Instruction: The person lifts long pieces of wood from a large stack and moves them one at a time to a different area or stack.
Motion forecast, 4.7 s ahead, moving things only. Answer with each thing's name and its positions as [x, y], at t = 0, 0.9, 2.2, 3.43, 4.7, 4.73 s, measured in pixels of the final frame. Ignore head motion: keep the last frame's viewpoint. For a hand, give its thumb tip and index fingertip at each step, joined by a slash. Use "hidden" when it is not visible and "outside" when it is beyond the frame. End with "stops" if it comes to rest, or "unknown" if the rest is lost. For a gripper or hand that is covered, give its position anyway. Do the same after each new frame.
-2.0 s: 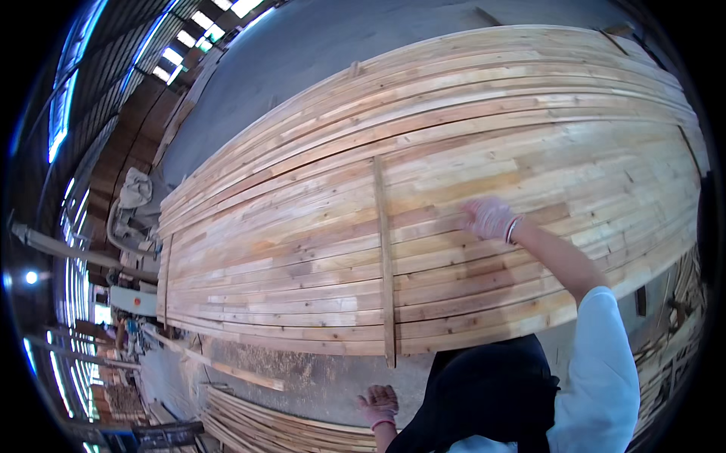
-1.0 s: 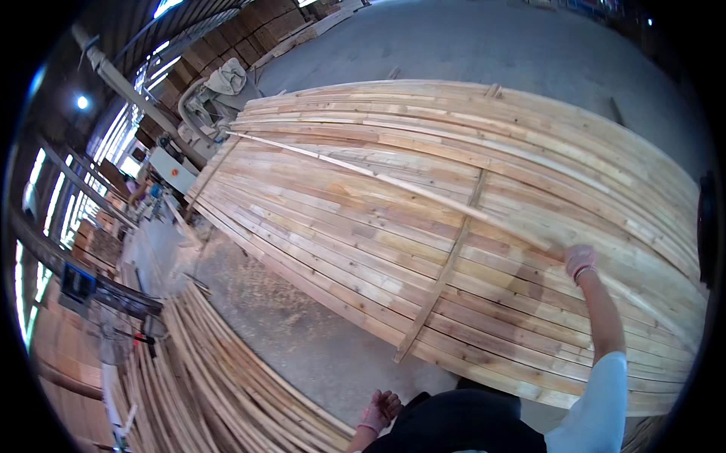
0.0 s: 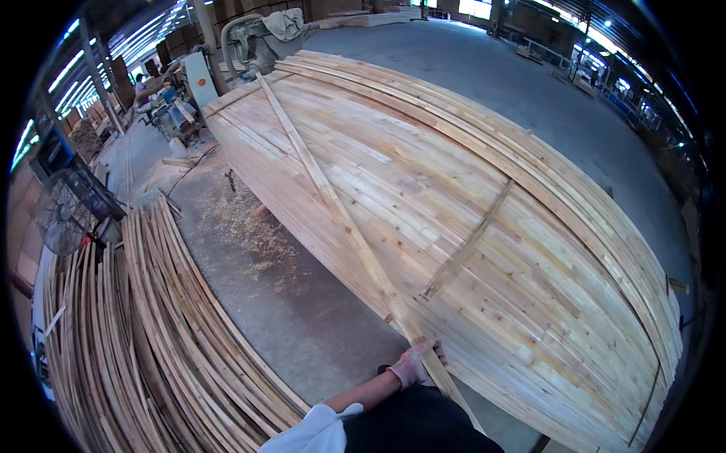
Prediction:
long wooden strip: [391, 300] [419, 365] [345, 264] [318, 224] [266, 103] [266, 103]
long wooden strip: hidden hidden hidden [571, 207] [506, 206] [507, 211]
left hand: [434, 339]/[435, 346] [415, 365]/[421, 364] [305, 243]/[322, 239] [369, 332]/[379, 339] [398, 340]/[405, 346] [405, 337]/[413, 342]
right hand: outside [504, 446]/[514, 433] [535, 386]/[530, 402] [454, 333]/[452, 320] [565, 280]/[566, 280] [563, 286]/[564, 286]

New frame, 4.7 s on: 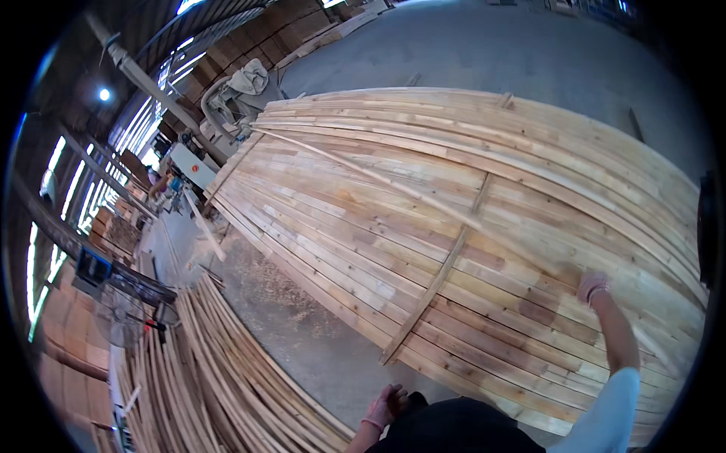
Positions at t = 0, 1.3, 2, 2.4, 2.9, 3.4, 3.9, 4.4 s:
long wooden strip: [482, 228] [327, 403] [379, 423] [374, 436] [331, 406] [312, 337] [298, 338] [275, 321]
left hand: [386, 388]/[395, 392] [405, 408]/[410, 410] [394, 402]/[402, 402] [443, 438]/[455, 437] [329, 364]/[343, 364] [281, 316]/[294, 310] [379, 404]/[390, 399] [349, 390]/[364, 393]
right hand: [583, 290]/[586, 288] outside outside outside outside [455, 434]/[464, 431] [354, 400]/[370, 393] [384, 415]/[398, 409]

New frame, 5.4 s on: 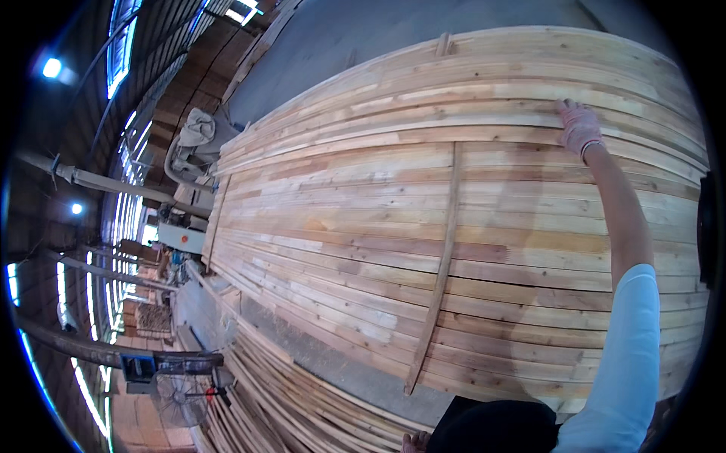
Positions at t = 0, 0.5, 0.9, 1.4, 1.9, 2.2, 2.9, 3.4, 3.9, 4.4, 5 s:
long wooden strip: [499, 119] [489, 146] [441, 303] [381, 389] [382, 405] [394, 414] [425, 432] [409, 425] [411, 427] [399, 446] [358, 423]
left hand: [403, 433]/[411, 432] [406, 409]/[419, 410] [430, 390]/[447, 392] [440, 390]/[457, 386] [436, 407]/[447, 405] [439, 419]/[450, 414] [513, 429]/[529, 424] [492, 442]/[514, 433] [483, 444]/[500, 432] [446, 436]/[455, 429] [365, 396]/[373, 391]
right hand: [563, 140]/[562, 113] [567, 167]/[566, 160] [540, 329]/[552, 317] outside/[531, 444] outside [593, 450]/[599, 442] [533, 445]/[540, 431] unknown

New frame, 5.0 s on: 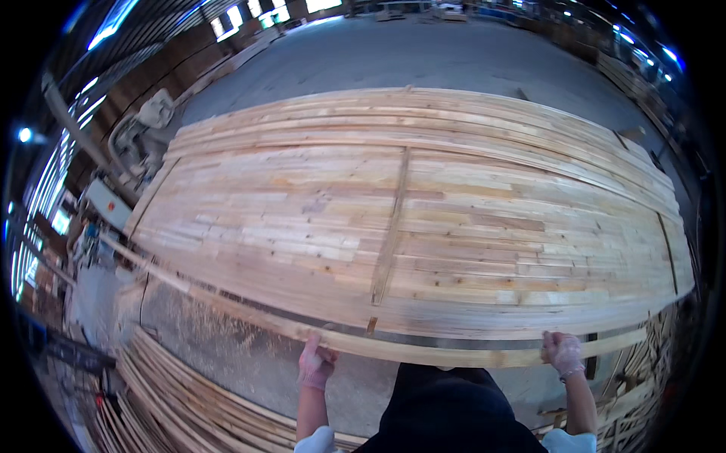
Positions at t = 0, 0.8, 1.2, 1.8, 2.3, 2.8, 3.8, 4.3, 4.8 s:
long wooden strip: [329, 339] [284, 335] [245, 310] [138, 245] [138, 245] [138, 245] hidden hidden hidden
long wooden strip: hidden hidden hidden [440, 140] [426, 151] [399, 205] [342, 312] [390, 339] [411, 372]
left hand: [319, 335]/[325, 333] [331, 350]/[341, 350] [354, 360]/[366, 362] [324, 324]/[322, 325] [385, 284]/[366, 275] [392, 277]/[372, 268] [391, 327]/[414, 333] [423, 341]/[441, 342] [393, 369]/[412, 361]
right hand: [547, 333]/[551, 347] [446, 363]/[454, 355] [406, 363]/[408, 351] [473, 190]/[479, 181] [493, 162]/[492, 159] [493, 248]/[493, 244] [552, 394]/[552, 381] [575, 373]/[574, 362] [576, 381]/[573, 370]

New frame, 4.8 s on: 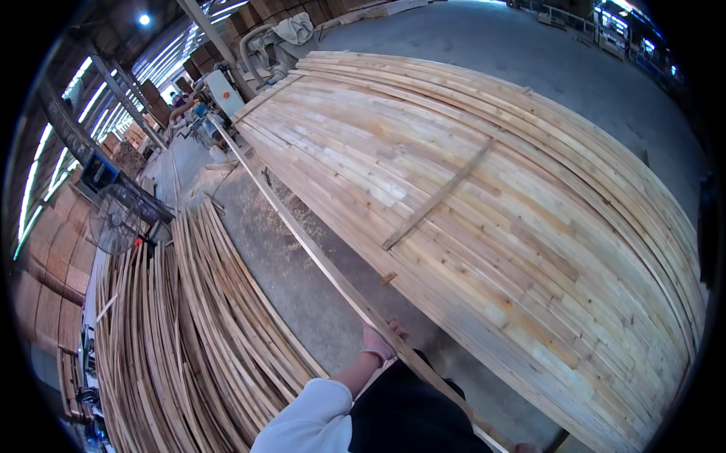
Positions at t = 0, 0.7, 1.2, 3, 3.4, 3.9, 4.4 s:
long wooden strip: [369, 315] [331, 282] [285, 211] [310, 120] [310, 120] [310, 120] hidden
long wooden strip: hidden hidden hidden [549, 159] [542, 160] [493, 174] [388, 233]
left hand: [372, 316]/[390, 320] [352, 286]/[359, 293] [289, 203]/[299, 205] [320, 268]/[329, 275] [340, 296]/[348, 303] [373, 295]/[374, 303] [413, 274]/[433, 283]
right hand: outside/[513, 444] [499, 404]/[507, 402] [488, 369]/[490, 384] [510, 216]/[517, 216] [568, 192]/[570, 189] [551, 229]/[553, 231] [458, 364]/[459, 361]

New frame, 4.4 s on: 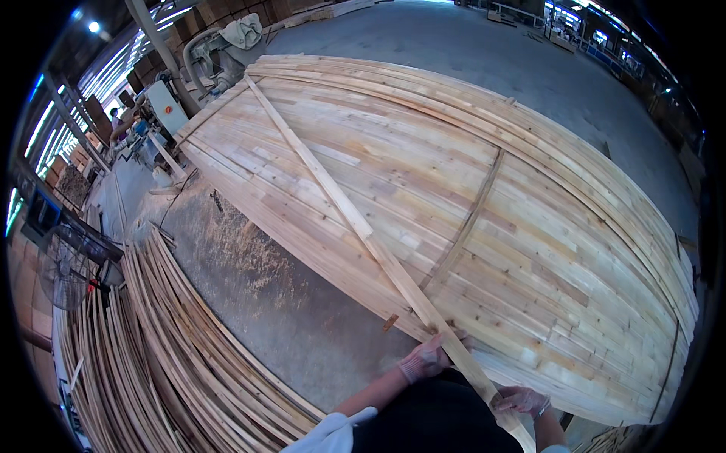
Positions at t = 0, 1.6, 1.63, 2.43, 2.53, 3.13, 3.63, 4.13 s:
long wooden strip: [414, 297] [399, 369] [404, 372] [358, 345] [337, 329] [288, 289] [274, 278] [273, 279]
left hand: [443, 334]/[461, 337] [407, 372]/[412, 372] [419, 378]/[424, 378] [332, 309]/[340, 312] [315, 289]/[322, 290] [404, 382]/[419, 379] [345, 320]/[352, 322] [387, 366]/[401, 368]
right hand: [497, 405]/[491, 398] [513, 427]/[518, 420] [506, 424]/[511, 419] [558, 435]/[559, 433] [548, 427]/[550, 425] [419, 365]/[432, 368] [478, 390]/[485, 389] [396, 368]/[405, 360]

